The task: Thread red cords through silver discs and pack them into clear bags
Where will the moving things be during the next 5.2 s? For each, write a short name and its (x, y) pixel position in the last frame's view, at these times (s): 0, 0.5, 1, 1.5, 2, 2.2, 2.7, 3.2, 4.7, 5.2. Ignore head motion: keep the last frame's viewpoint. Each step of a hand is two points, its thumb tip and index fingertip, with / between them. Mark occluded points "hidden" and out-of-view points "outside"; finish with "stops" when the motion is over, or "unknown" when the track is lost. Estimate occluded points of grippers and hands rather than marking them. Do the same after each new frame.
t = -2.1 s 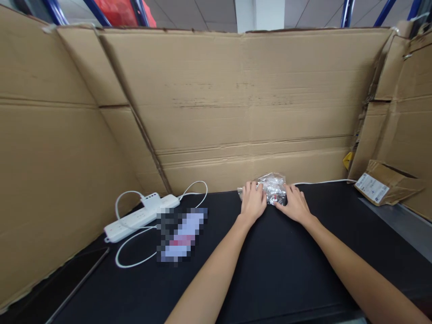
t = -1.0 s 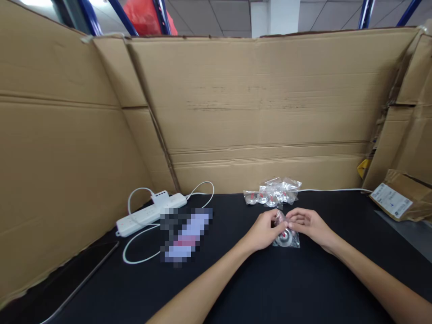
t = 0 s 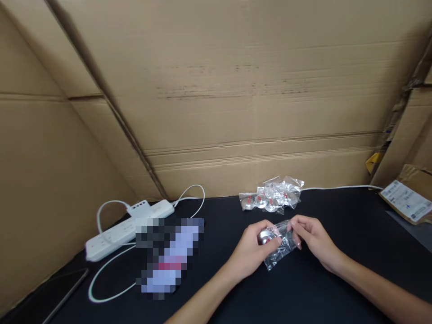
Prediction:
clear zip bag: (280, 244) (282, 250) (274, 232) (274, 246) (269, 257) (271, 258) (275, 253) (263, 233) (271, 248) (259, 249)
silver disc: hidden hidden hidden hidden hidden hidden (281, 232) (292, 229) stops
left hand: (283, 241)/(279, 241) (283, 239)/(279, 234) (270, 221)/(267, 216) (271, 222)/(276, 224) (262, 218)/(264, 227) (265, 221)/(267, 220) (268, 223)/(266, 223) (247, 218)/(247, 204) (254, 234)/(263, 216) (250, 239)/(247, 241)
right hand: (290, 222)/(291, 236) (290, 221)/(294, 233) (293, 221)/(290, 217) (289, 229)/(285, 231) (281, 242)/(276, 235) (281, 242)/(276, 237) (285, 235)/(285, 239) (291, 226)/(290, 225) (293, 226)/(296, 232) (295, 224)/(298, 230)

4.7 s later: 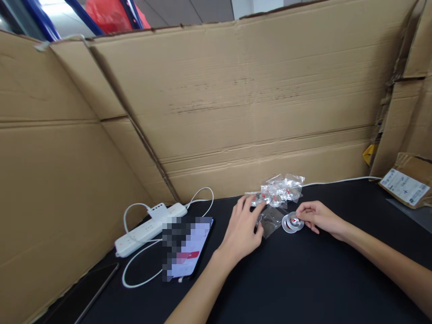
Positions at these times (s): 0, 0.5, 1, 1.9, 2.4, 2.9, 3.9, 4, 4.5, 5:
clear zip bag: (270, 221) (261, 225) (259, 226) (239, 227) stops
silver disc: hidden hidden hidden hidden hidden (276, 225) (262, 221) (263, 222) (262, 224) (256, 223)
silver disc: (294, 222) (294, 220) (292, 223) (292, 220) (294, 220) (304, 215) (304, 215) (304, 215) (301, 216) hidden
left hand: (259, 223)/(267, 207) (256, 228)/(254, 230) (253, 229)/(256, 231) (277, 237)/(277, 244) (267, 230)/(270, 227) (284, 231)/(280, 231) (259, 220)/(261, 214) (259, 220)/(261, 216) (258, 219)/(260, 220) (289, 232)/(288, 229)
right hand: (294, 214)/(298, 220) (295, 212)/(300, 218) (309, 202)/(309, 205) (296, 223)/(293, 228) (298, 221)/(296, 228) (292, 228)/(291, 232) (304, 207)/(307, 207) (306, 209)/(304, 209) (302, 217)/(303, 220) (289, 220)/(291, 226)

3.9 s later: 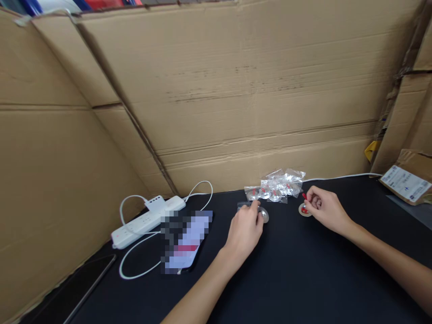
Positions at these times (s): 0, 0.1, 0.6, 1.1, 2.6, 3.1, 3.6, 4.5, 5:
silver disc: (263, 215) (263, 216) (263, 218) (257, 217) (262, 217) (276, 223) (277, 221) (275, 217) (277, 218)
silver disc: (304, 210) (304, 210) (302, 210) hidden (294, 215) stops
red cord: hidden hidden hidden hidden hidden hidden hidden (309, 195) (301, 200)
left hand: (259, 214)/(261, 208) (260, 214)/(261, 210) (258, 213)/(261, 213) (290, 226)/(289, 223) (261, 212)/(262, 213) (273, 217)/(274, 220) (273, 220)/(277, 223) (274, 221)/(276, 213) (278, 224)/(282, 217)
right hand: (305, 202)/(309, 202) (307, 204)/(305, 204) (303, 212)/(304, 215) (290, 214)/(292, 220) (302, 210)/(302, 216) (301, 213)/(302, 218) (301, 211)/(301, 215) (309, 199)/(300, 191) (300, 202)/(295, 204)

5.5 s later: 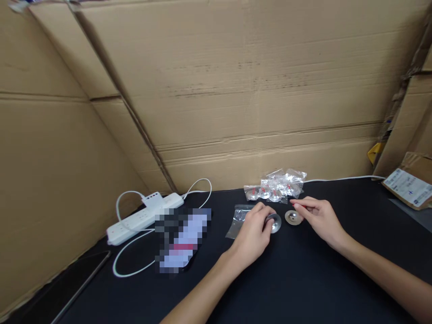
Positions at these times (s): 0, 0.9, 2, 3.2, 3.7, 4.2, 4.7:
silver disc: (275, 222) (284, 215) (285, 219) (284, 225) (285, 223) (286, 221) (282, 227)
red cord: (297, 204) (292, 214) (295, 218) (291, 226) (280, 224) (284, 221) (280, 227)
left hand: (272, 218)/(279, 218) (286, 215)/(291, 213) (289, 222)/(285, 219) (286, 229)/(284, 233) (278, 229)/(275, 231) (282, 223)/(280, 231) (277, 221)/(278, 227)
right hand: (295, 205)/(289, 202) (290, 216)/(288, 220) (291, 219)/(286, 223) (285, 237)/(278, 218) (287, 235)/(280, 218) (287, 232)/(281, 214) (285, 235)/(277, 212)

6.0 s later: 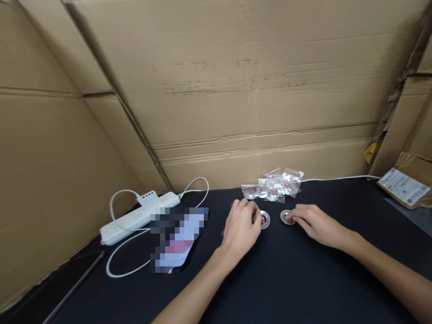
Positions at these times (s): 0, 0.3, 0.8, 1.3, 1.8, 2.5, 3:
silver disc: (264, 220) (263, 218) (262, 215) (260, 212) hidden hidden hidden
silver disc: (288, 217) (283, 228) (278, 227) (279, 215) (280, 213) (283, 212) (285, 212)
red cord: (290, 216) (287, 229) (281, 221) (284, 217) (288, 216) (291, 212) (290, 213)
left hand: (257, 209)/(259, 215) (272, 218)/(274, 222) (278, 225)/(278, 225) (289, 219)/(292, 222) (284, 211)/(290, 215) (287, 219)/(286, 208) (290, 224)/(286, 211)
right hand: (294, 216)/(290, 224) (291, 225)/(287, 236) (287, 225)/(277, 230) (287, 218)/(282, 219) (289, 216)/(283, 217) stops

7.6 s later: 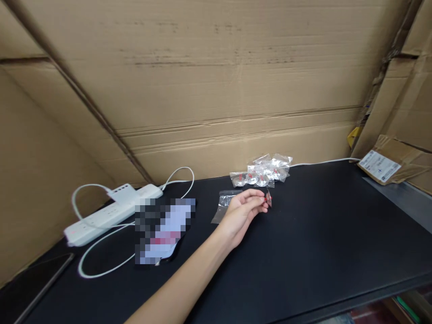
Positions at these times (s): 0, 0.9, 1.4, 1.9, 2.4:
red cord: (265, 200) (263, 203) (268, 208) (265, 202) (267, 201)

